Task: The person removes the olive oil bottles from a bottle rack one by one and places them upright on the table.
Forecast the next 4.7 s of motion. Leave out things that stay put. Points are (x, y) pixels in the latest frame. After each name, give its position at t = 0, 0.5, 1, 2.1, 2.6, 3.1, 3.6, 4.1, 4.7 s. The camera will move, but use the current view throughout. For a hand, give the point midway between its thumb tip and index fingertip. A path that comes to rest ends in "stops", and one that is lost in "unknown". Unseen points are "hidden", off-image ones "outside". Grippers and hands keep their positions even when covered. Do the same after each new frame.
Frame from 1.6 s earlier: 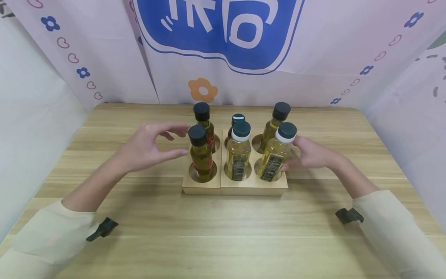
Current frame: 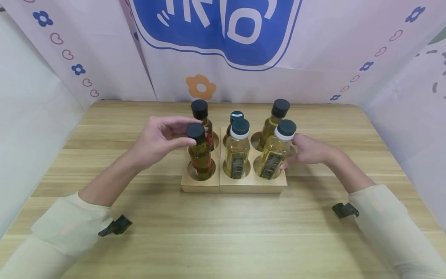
olive oil bottle with red label and black cap: (200, 152) (200, 152) (200, 151) (192, 141) (190, 135) (181, 128) (174, 124) (165, 120) (155, 116)
left hand: (192, 132) (194, 133) (193, 132) (182, 114) (181, 106) (168, 95) (159, 89) (149, 84) (138, 83)

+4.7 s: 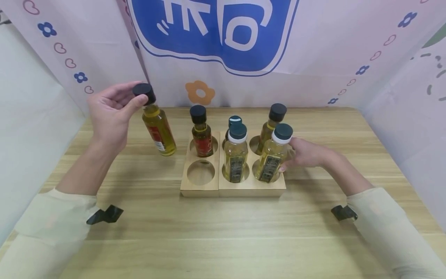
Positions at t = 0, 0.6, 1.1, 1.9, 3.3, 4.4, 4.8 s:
olive oil bottle with red label and black cap: (155, 121) (150, 116) (148, 114) (147, 112) stops
left hand: (139, 90) (131, 86) stops

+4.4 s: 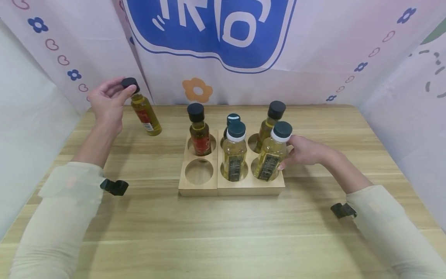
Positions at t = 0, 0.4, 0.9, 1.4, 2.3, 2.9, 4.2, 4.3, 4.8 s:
left hand: (125, 81) (126, 82) (123, 75) (141, 78) (184, 107) (193, 117) (193, 112) stops

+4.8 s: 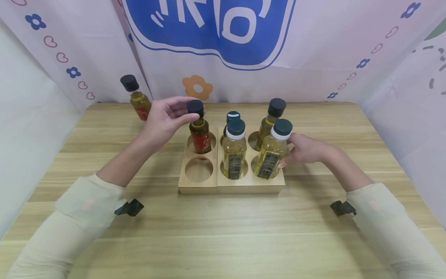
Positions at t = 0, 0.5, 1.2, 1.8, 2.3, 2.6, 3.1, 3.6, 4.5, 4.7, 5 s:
olive oil bottle with red label and black cap: (199, 127) (198, 127) (197, 126) (194, 123) (195, 121) (195, 119) (191, 111) (185, 103) (175, 95) stops
left hand: (192, 109) (193, 108) (191, 106) (186, 99) (186, 95) (186, 92) (181, 84) (173, 73) (163, 66) stops

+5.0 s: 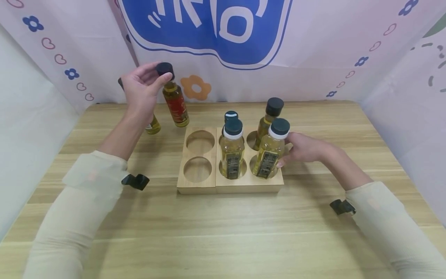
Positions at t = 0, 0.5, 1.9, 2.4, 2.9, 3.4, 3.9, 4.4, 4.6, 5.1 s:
left hand: (163, 69) (164, 72) (164, 78) (161, 75) (168, 75) (191, 90) (210, 106) (225, 119) (229, 122) (231, 128)

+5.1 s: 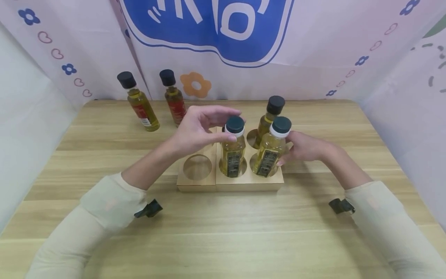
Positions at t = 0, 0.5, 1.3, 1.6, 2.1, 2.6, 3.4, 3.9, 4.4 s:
pale olive oil bottle with green cap and dark label: (233, 148) (233, 148) (233, 147) (233, 147) (234, 146) (233, 143) (229, 128) (223, 119) (212, 110)
left hand: (232, 126) (233, 129) (232, 127) (232, 127) (233, 124) (234, 118) (225, 97) (219, 84) (207, 74)

